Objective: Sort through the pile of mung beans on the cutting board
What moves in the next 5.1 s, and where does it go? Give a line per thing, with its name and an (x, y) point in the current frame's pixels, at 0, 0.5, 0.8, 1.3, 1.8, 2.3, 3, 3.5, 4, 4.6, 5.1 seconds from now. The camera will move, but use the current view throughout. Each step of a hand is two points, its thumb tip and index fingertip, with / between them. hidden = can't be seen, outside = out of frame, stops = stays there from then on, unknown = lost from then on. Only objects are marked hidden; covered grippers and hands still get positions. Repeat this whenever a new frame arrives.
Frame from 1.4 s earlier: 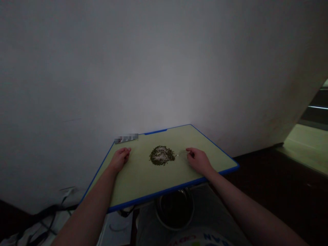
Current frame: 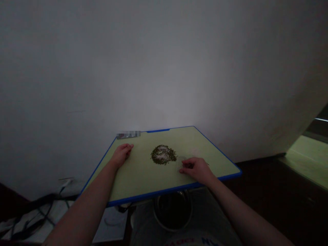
clear plastic scraper: (181, 164) (180, 164) (180, 164) (179, 165) (180, 164) (181, 162) (191, 152) (186, 158) (193, 153) (182, 157) (181, 160)
left hand: (133, 146)/(129, 151) (133, 146)/(129, 151) (133, 146)/(129, 151) (132, 146)/(129, 151) (132, 146)/(129, 151) (132, 146)/(128, 151) (123, 141)/(129, 150) stops
right hand: (181, 171)/(182, 165) (180, 171)/(181, 165) (181, 171)/(182, 165) (179, 173)/(180, 166) (180, 172)/(181, 165) (182, 170)/(183, 164) (195, 152)/(195, 151) (193, 159)/(189, 155) (196, 155)/(193, 151) (190, 156)/(183, 153) (190, 160)/(183, 156)

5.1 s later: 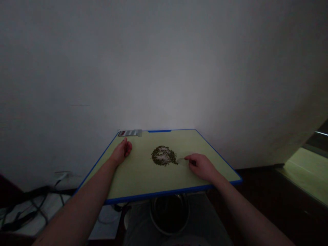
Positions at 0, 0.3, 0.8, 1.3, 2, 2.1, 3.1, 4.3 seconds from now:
clear plastic scraper: (182, 163) (184, 161) (182, 163) (181, 161) (182, 158) (180, 158) (184, 156) (181, 154)
right hand: (192, 163)/(184, 159) (192, 162)/(186, 158) (191, 164)/(184, 159) (189, 162)/(183, 157) (189, 160)/(184, 155) (188, 160)/(183, 155) (190, 158)/(186, 153) (188, 156)/(183, 151)

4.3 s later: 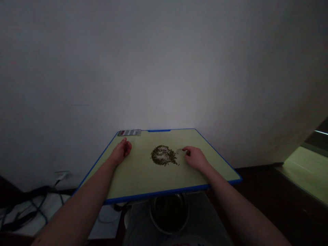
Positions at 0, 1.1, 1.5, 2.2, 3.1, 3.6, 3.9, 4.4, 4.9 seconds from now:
clear plastic scraper: (181, 153) (181, 159) (182, 160) (185, 155) (187, 156) (187, 153) (186, 153) (187, 153) (183, 158)
right hand: (187, 155)/(183, 151) (189, 159)/(182, 155) (191, 161)/(184, 156) (193, 157)/(188, 152) (194, 157)/(189, 152) (194, 155)/(190, 151) (193, 155)/(188, 150) (194, 154)/(189, 150) (192, 158)/(186, 155)

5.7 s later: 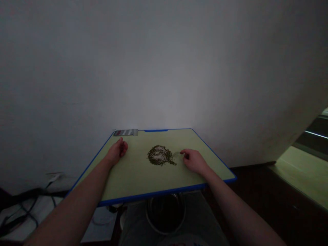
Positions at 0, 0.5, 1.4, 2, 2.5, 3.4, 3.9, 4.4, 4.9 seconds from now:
clear plastic scraper: (178, 156) (179, 154) (185, 153) (188, 154) (177, 160) (179, 160) (181, 157) (178, 160) (181, 155)
right hand: (186, 158)/(180, 154) (186, 156)/(182, 152) (190, 156)/(187, 151) (192, 156)/(190, 152) (186, 162)/(180, 157) (187, 163)/(181, 158) (189, 159)/(184, 154) (187, 162)/(181, 157) (188, 158)/(183, 153)

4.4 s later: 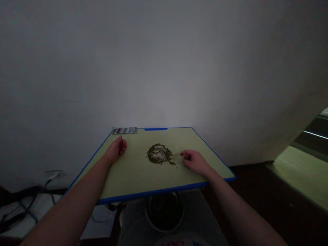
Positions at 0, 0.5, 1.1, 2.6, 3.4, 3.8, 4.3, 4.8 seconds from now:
clear plastic scraper: (178, 159) (180, 153) (177, 155) (184, 155) (181, 153) (183, 153) (177, 157) (177, 160)
right hand: (187, 161)/(181, 156) (188, 156)/(183, 152) (185, 158)/(180, 153) (190, 157)/(187, 153) (188, 156)/(185, 152) (189, 156)/(185, 152) (185, 159)/(178, 155) (187, 161)/(180, 157)

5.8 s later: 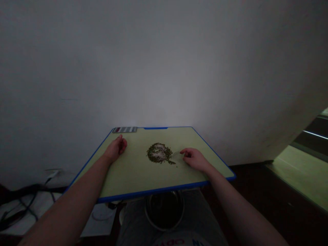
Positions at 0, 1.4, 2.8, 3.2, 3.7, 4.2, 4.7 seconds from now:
clear plastic scraper: (178, 156) (175, 162) (174, 158) (175, 158) (172, 161) (175, 164) (177, 170)
small cluster of mung beans: (172, 163) (171, 167) (171, 168) (171, 168) (171, 168) (170, 172) (169, 173)
right hand: (186, 158)/(180, 154) (184, 163)/(178, 160) (182, 159)/(176, 155) (183, 160)/(177, 156) (181, 162)/(174, 159) (185, 165)/(179, 161) (188, 171)/(181, 167)

